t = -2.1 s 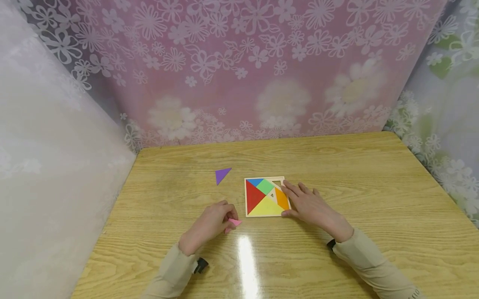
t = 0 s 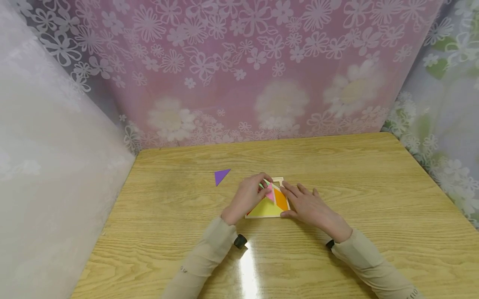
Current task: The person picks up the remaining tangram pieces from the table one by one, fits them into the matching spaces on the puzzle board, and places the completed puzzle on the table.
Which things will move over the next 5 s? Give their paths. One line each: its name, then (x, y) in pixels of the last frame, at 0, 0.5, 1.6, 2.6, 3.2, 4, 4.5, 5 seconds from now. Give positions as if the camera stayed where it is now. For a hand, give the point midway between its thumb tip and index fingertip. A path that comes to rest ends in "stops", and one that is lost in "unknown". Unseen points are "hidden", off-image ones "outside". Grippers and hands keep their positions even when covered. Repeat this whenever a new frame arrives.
purple triangle tangram piece: (220, 176) (220, 176) (220, 176) (221, 174) (221, 173) (232, 171) (244, 170) (260, 168)
left hand: (277, 186) (278, 189) (270, 181) (226, 174) (225, 172) (235, 168) (246, 168) (260, 167)

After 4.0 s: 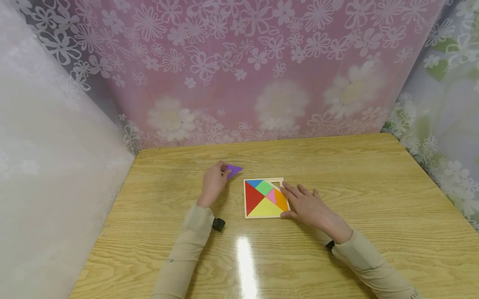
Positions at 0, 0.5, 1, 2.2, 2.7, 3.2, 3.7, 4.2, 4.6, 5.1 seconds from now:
purple triangle tangram piece: (233, 171) (245, 170) (261, 168) (275, 182) stops
left hand: (235, 169) (247, 169) (261, 167) (277, 177) (280, 181) (273, 174) (262, 183) (262, 199) stops

